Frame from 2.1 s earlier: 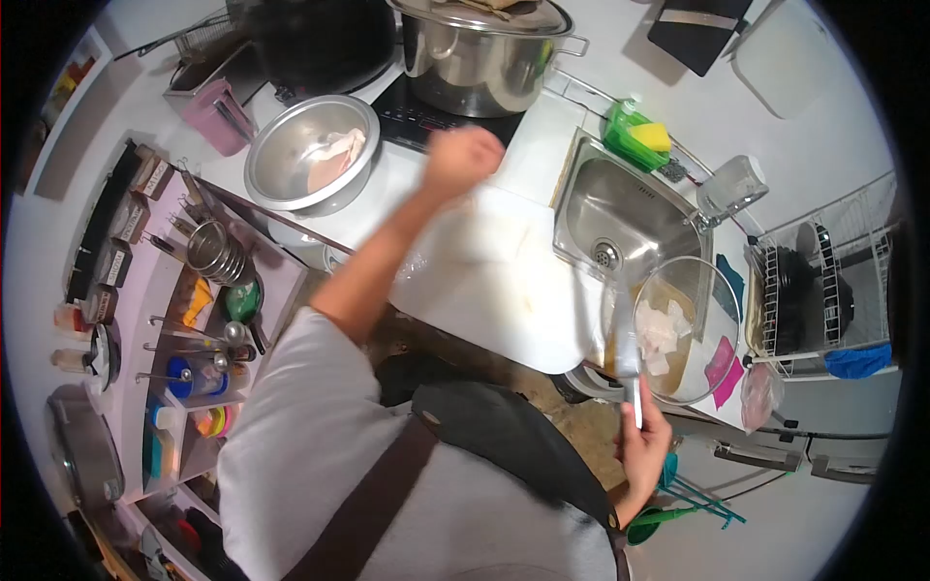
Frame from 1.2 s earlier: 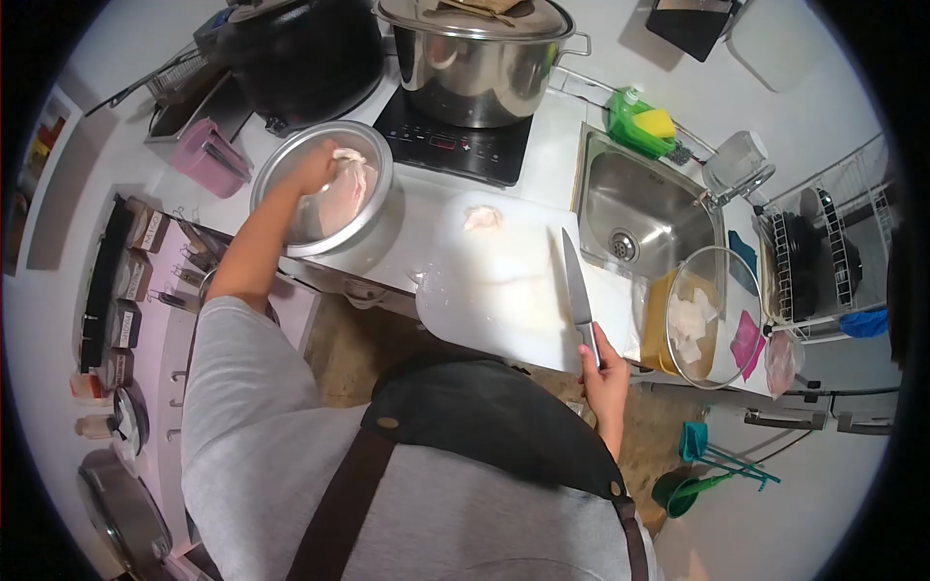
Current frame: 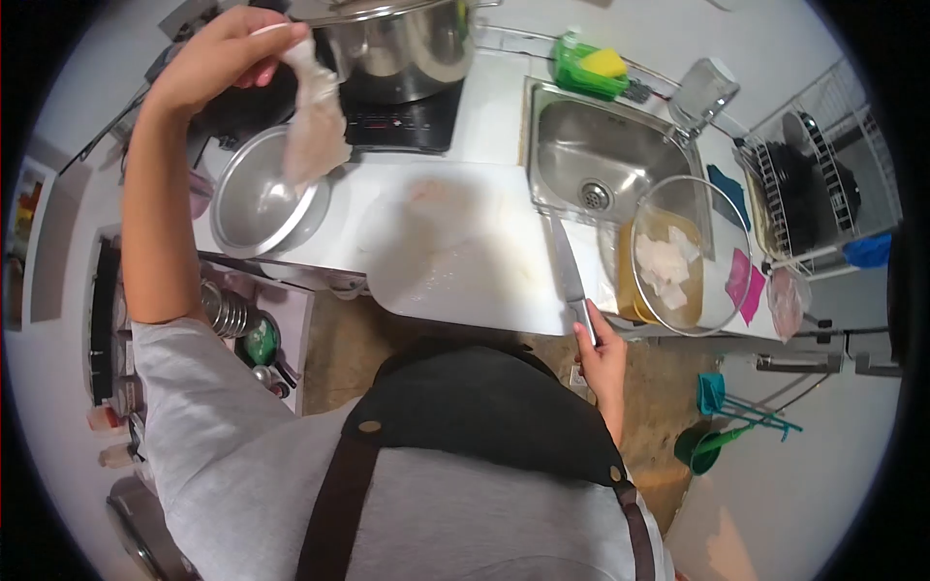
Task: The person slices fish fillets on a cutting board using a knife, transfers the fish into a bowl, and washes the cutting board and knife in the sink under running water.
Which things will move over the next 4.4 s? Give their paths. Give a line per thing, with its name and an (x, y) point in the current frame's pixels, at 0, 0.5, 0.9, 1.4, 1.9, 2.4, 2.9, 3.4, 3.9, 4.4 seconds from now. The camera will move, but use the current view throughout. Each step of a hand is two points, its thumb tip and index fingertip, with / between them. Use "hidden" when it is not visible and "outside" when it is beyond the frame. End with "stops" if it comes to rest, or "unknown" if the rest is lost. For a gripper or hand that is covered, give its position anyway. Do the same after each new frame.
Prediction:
kitchen knife: (570, 276) (602, 286) (576, 267) (590, 286) (602, 300) (562, 278) (494, 254) (480, 243) (471, 243) (468, 235)
large fish fillet: (315, 123) (516, 213) (507, 244) (513, 250) (508, 247) (485, 222) (483, 218) (478, 209) (486, 207) (485, 204)
left hand: (304, 30)/(282, 60) (447, 228)/(456, 245) (448, 264)/(437, 245) (556, 233)/(538, 197) (534, 220)/(524, 200) (474, 203)/(463, 191) (450, 291)/(440, 282) (449, 233)/(451, 226) (460, 214)/(465, 206) (463, 218)/(465, 213)
right hand: (578, 326)/(586, 305) (603, 336)/(613, 318) (579, 314)/(592, 290) (575, 337)/(589, 318) (584, 353)/(597, 335) (556, 338)/(565, 313) (500, 309)/(509, 273) (480, 302)/(495, 263) (464, 302)/(482, 268) (463, 289)/(480, 251)

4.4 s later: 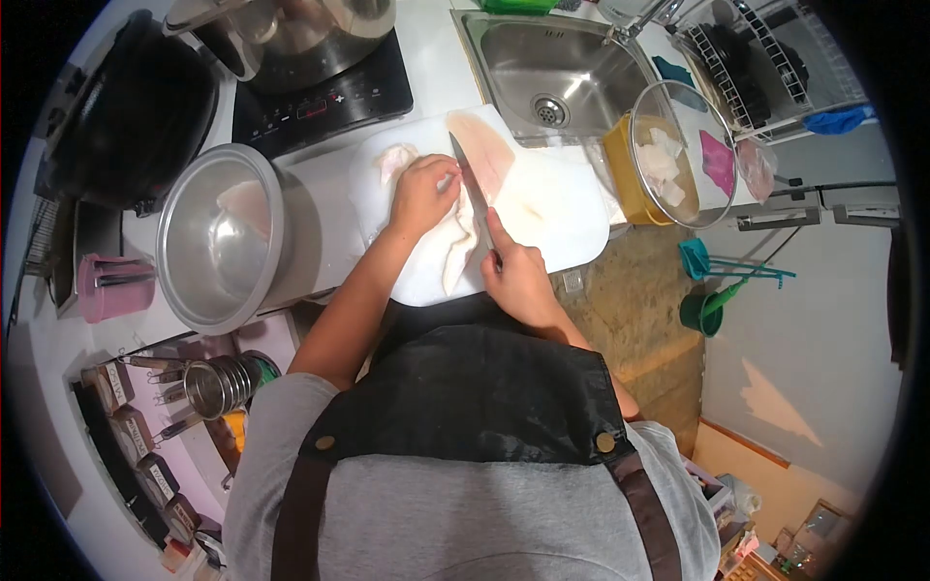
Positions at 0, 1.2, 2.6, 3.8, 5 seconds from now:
kitchen knife: (475, 196) (487, 203) (530, 212) (592, 248) (534, 225)
large fish fillet: (480, 157) (487, 157) (479, 163) (484, 163) (520, 198)
long strip of fish trimming: hidden (485, 226) (454, 258) (478, 197) (478, 197)
left hand: (455, 178)/(455, 173) (473, 214)/(472, 199) (446, 257)/(443, 239) (469, 152)/(479, 124) (498, 222)/(498, 215)
right hand: (491, 255)/(494, 209) (513, 263)/(507, 216) (551, 275)/(554, 226) (596, 306)/(608, 267) (570, 270)/(559, 234)

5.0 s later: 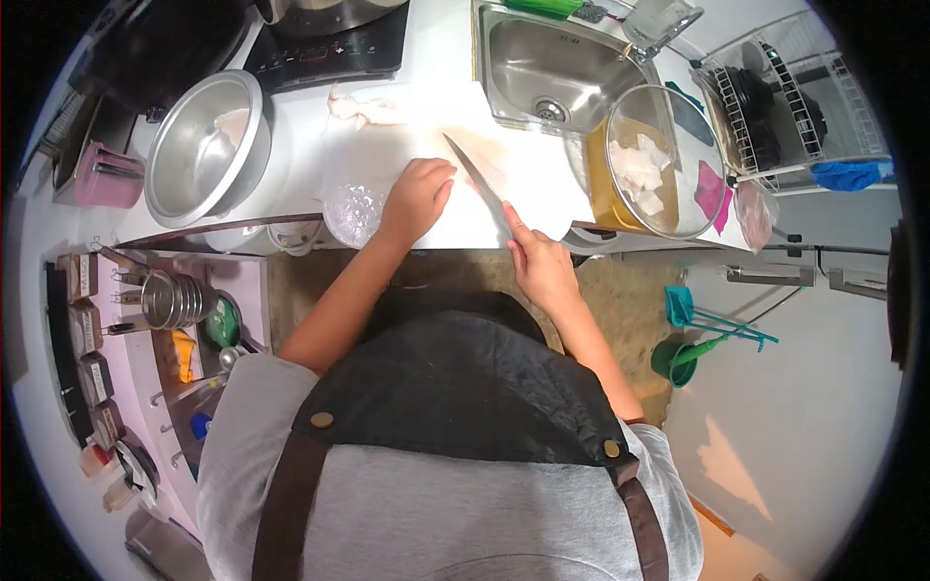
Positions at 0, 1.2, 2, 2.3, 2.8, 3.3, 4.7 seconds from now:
kitchen knife: (484, 190) (473, 187) (487, 232) (509, 242) (553, 227) (560, 228) (517, 180)
left hand: (450, 182)/(452, 175) (450, 182)/(455, 174) (428, 174)/(426, 165) (449, 197)/(453, 184) (391, 133)/(392, 131) (479, 168)/(497, 133) (434, 190)/(430, 187)
right hand: (514, 245)/(508, 204) (517, 259)/(498, 209) (511, 288)/(507, 244) (538, 300)/(538, 258) (555, 286)/(573, 249) (553, 286)/(573, 253) (538, 236)/(540, 201)

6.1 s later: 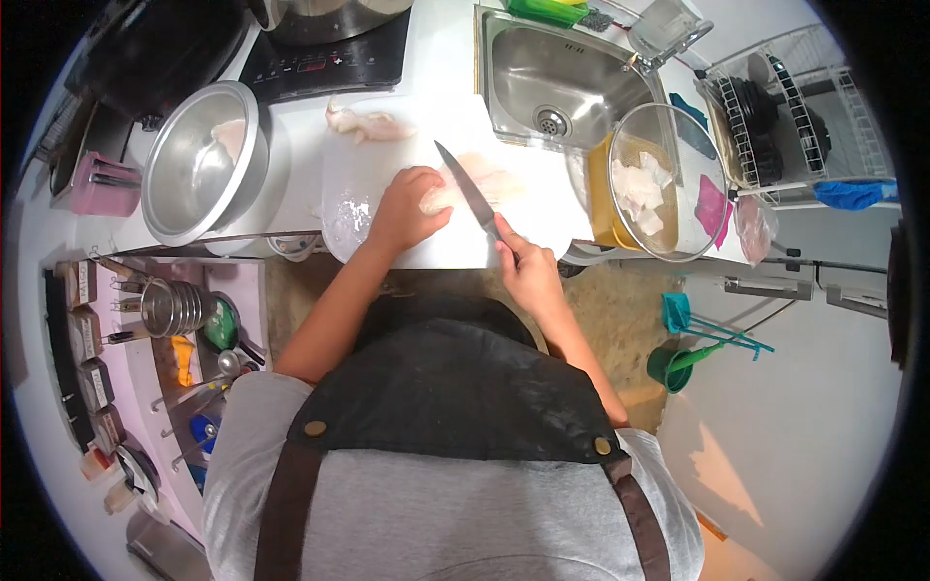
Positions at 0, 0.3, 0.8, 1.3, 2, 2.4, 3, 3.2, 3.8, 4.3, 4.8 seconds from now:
kitchen knife: (472, 198) (477, 213) (466, 202) (487, 250) (518, 225) (544, 255) (562, 265) (563, 259) (570, 267) (487, 204) (477, 200)
large fish fillet: (477, 184) (479, 183) (480, 182) (483, 184) (476, 182) (476, 182) (479, 181) (483, 183) (512, 166) (466, 184) (467, 180)
pale fish slice: hidden hidden hidden (438, 195) (433, 194) (576, 152) (635, 186) stops
left hand: (446, 210)/(440, 186) (445, 207)/(440, 185) (444, 207)/(438, 188) (443, 204)/(438, 188) (443, 207)/(423, 191) (592, 174)/(591, 140) (483, 181)/(484, 153) (475, 193)/(488, 162) (522, 165)/(519, 162) (426, 219)/(417, 202) (458, 212)/(449, 181)
right hand: (503, 246)/(499, 214) (501, 260)/(500, 227) (482, 257)/(489, 225) (504, 296)/(507, 264) (537, 278)/(544, 244) (549, 305)/(560, 274) (559, 314)/(575, 288) (558, 313)/(573, 285) (562, 317)/(576, 295) (508, 278)/(512, 231) (499, 273)/(496, 226)

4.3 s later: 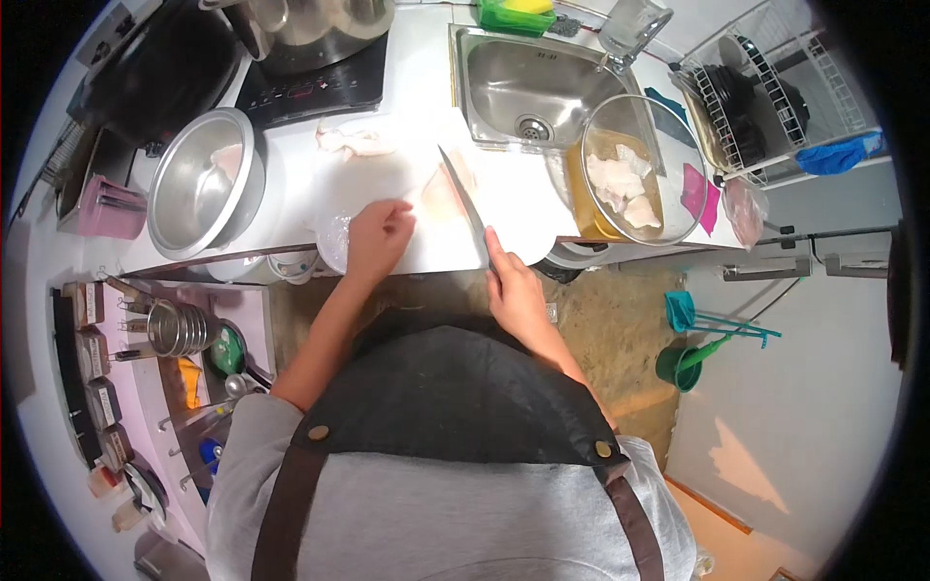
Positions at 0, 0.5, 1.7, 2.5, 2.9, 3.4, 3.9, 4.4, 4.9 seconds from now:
kitchen knife: (468, 205) (458, 203) (498, 284) (480, 213) (458, 200) (500, 275) (531, 263) (544, 260) (568, 290)
large fish fillet: (448, 189) (449, 186) (452, 183) (457, 187) (458, 178) stops
pale fish slice: hidden hidden hidden hidden hidden (430, 187) (429, 211) (397, 217) (607, 173)
left hand: (412, 225)/(403, 210) (442, 217)/(432, 188) (440, 204)/(429, 179) (447, 199)/(425, 180) (446, 201)/(423, 184) (440, 204)/(418, 182) (434, 199)/(421, 182) (409, 203)/(392, 194) (617, 143)/(603, 133)
right hand: (495, 275)/(493, 229) (485, 270)/(478, 225) (527, 354)/(525, 310) (501, 276)/(504, 230) (481, 257)/(478, 213) (537, 346)/(529, 301) (546, 326)/(553, 282) (557, 320)/(567, 276) (571, 346)/(584, 307)

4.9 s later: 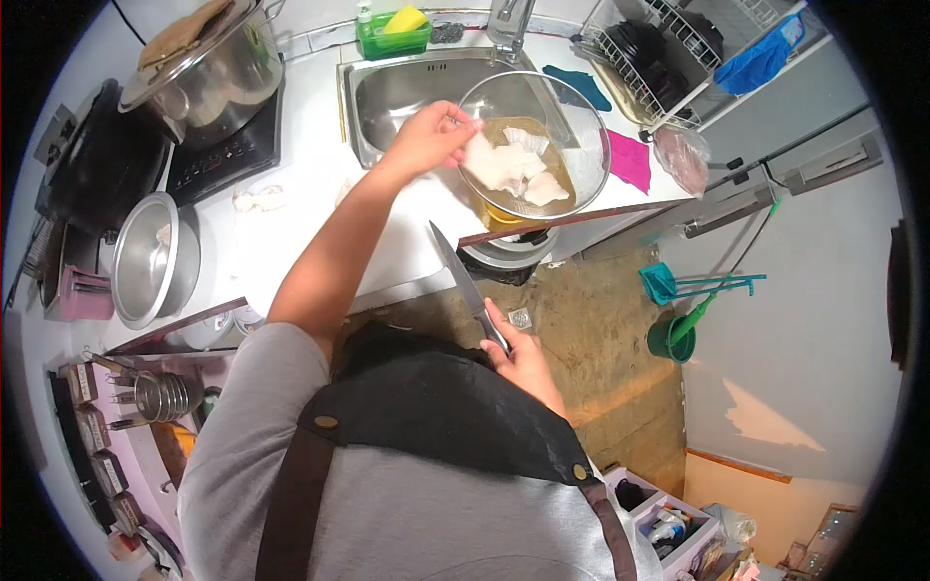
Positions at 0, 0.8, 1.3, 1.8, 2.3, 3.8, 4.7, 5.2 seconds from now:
kitchen knife: (468, 288) (433, 263) (447, 275) (431, 271) (448, 280) (345, 230) (378, 297) (415, 277)
large fish fillet: (346, 195) (349, 217) (345, 211) (351, 218) (350, 222) (330, 231) (346, 226) (356, 222)
pale fish slice: (487, 160) (502, 173) stops
left hand: (471, 126)/(460, 121) (362, 206)/(348, 186) (337, 225)/(353, 186) (337, 221)/(359, 200) (333, 226)/(348, 207) (335, 243)/(327, 227) (327, 237)/(316, 224) (308, 261)/(307, 239)
right hand: (487, 344)/(490, 300) (451, 324)/(454, 277) (452, 339)/(463, 295) (443, 332)/(451, 288) (455, 343)/(467, 299) (371, 273)/(366, 245) (403, 341)/(399, 307) (431, 327)/(435, 293)

